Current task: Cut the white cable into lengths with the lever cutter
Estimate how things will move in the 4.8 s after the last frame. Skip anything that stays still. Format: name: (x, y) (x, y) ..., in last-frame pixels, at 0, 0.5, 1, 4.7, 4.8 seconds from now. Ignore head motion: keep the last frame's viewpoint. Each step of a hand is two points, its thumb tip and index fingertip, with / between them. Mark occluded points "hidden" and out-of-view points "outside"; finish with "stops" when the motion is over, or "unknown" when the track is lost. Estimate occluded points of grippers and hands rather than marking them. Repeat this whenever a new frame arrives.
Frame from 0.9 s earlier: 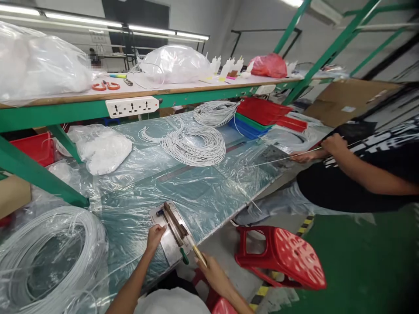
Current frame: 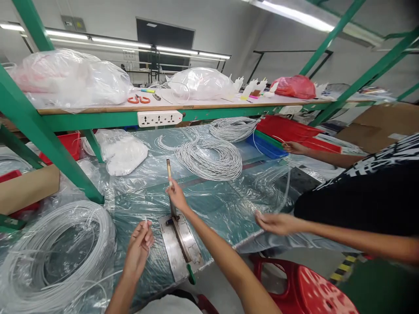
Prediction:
white cable: (145, 223) (178, 244) (203, 241) (177, 240) (176, 240)
left hand: (147, 224)/(150, 225) (170, 219)/(167, 201) (148, 267)/(149, 259) (181, 239)/(177, 247) (180, 237)/(176, 245)
right hand: (166, 190)/(166, 180) (177, 234)/(168, 256) (268, 188)/(282, 199) unknown

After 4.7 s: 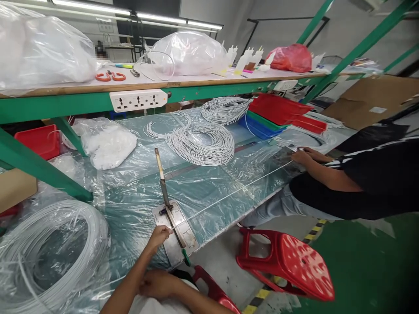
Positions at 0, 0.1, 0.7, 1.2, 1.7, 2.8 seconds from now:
cutter lever with wooden handle: (162, 176) (162, 176) (162, 176) (165, 178) (198, 237) (198, 249)
white cable: (170, 230) (170, 230) (169, 229) (170, 231) (168, 232) (160, 231)
left hand: (174, 229)/(171, 236) (173, 227)/(170, 235) (173, 226)/(162, 235) (171, 228)/(164, 237) (171, 227)/(165, 236) (164, 227)/(159, 237)

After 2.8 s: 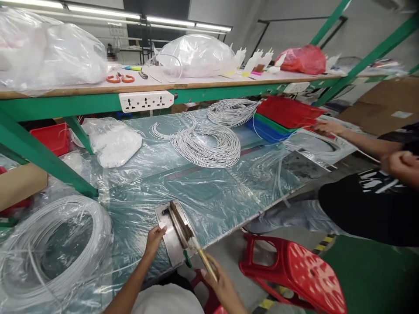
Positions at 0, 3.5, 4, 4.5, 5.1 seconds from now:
cutter lever with wooden handle: (200, 251) (166, 176) stops
white cable: (162, 230) (114, 279) (162, 239) (171, 233) (171, 233)
right hand: (202, 269)/(201, 261) (118, 266)/(109, 282) unknown

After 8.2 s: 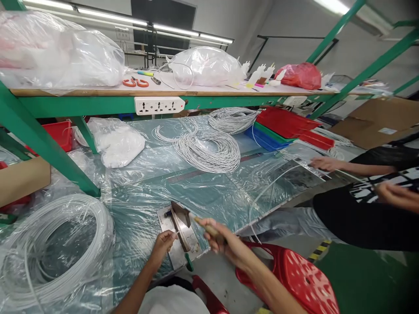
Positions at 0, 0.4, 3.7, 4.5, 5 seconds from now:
cutter lever with wooden handle: (200, 222) (170, 178) stops
white cable: (174, 234) (165, 239) (133, 274) (176, 241) (175, 236)
left hand: (175, 233)/(176, 240) (166, 235)/(168, 244) unknown
right hand: (209, 218)/(201, 224) (169, 157)/(166, 161) (133, 257)/(124, 276) (101, 279)/(111, 296) (170, 222)/(171, 232)

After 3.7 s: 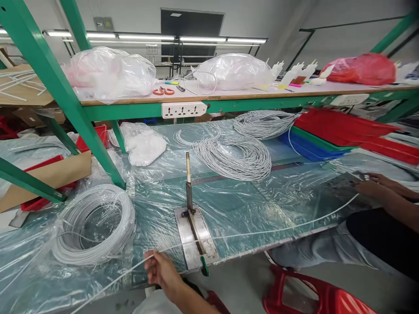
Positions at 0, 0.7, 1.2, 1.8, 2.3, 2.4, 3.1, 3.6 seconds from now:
cutter lever with wooden handle: (189, 180) (189, 180) (189, 180) (190, 178) (221, 242) (218, 248) (216, 260) (204, 187)
white cable: (152, 256) (192, 238) (192, 234) (192, 231) (192, 232) (192, 231) (190, 230) (186, 225)
right hand: (153, 241)/(144, 256) (125, 256)/(132, 272) (188, 217)/(188, 227) (197, 151)/(186, 164) (228, 252)/(222, 242) (224, 265)/(220, 259) (215, 270)/(213, 277) (219, 173)/(203, 181)

